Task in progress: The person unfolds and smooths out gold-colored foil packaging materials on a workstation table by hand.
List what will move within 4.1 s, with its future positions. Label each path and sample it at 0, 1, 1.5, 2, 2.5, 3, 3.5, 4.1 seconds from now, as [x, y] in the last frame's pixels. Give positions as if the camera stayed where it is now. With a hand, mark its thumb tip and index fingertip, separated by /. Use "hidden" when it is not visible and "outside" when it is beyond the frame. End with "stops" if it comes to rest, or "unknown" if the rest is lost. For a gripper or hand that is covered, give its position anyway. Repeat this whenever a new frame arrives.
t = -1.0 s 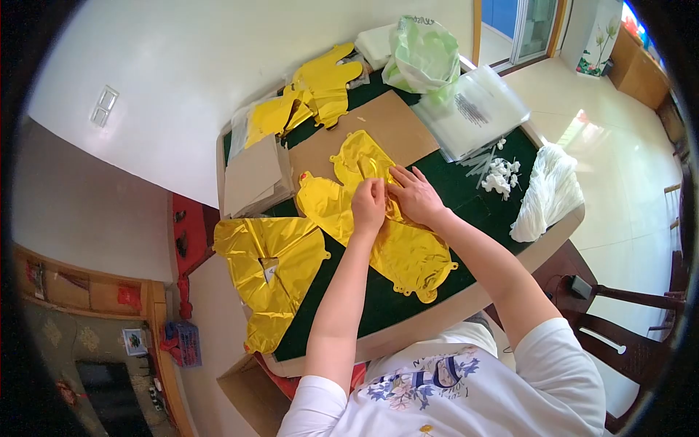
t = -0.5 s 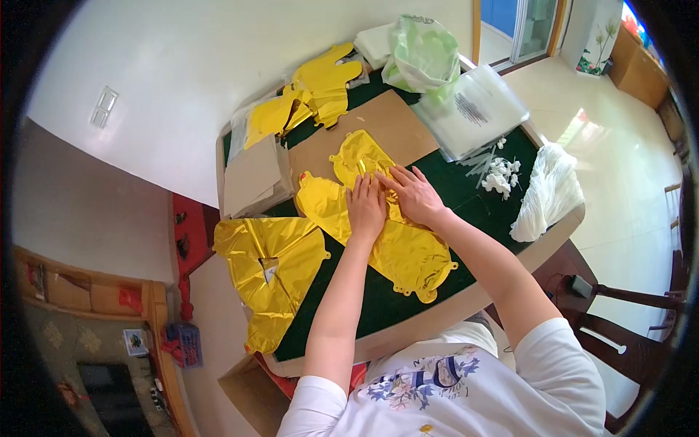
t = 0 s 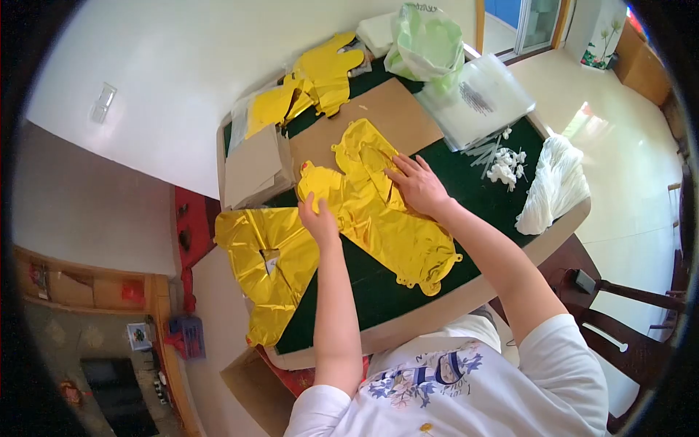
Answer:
gold foil balloon: [382, 214] [393, 213] [390, 213] [391, 212] [388, 212] [394, 213] [398, 211] [398, 208]
left hand: [320, 199]/[309, 193] [339, 158]/[335, 148] [347, 191]/[343, 197] [338, 188]/[340, 194] [309, 194]/[326, 179] [351, 186]/[368, 175] [371, 184]/[359, 170] [387, 187]/[373, 169]

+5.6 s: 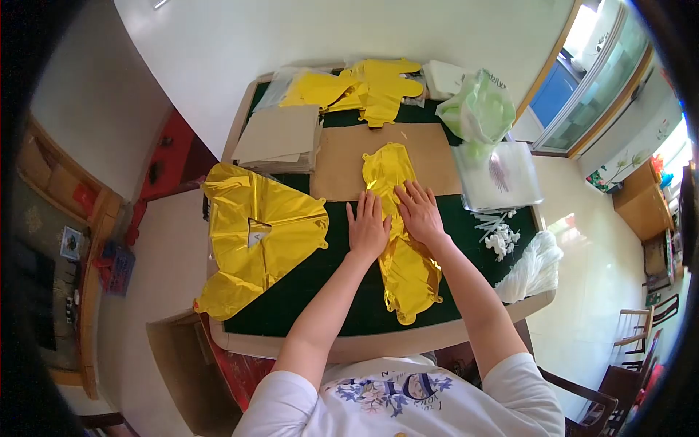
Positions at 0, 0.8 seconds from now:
left hand: [389, 217]/[376, 196] [385, 263]/[381, 235]

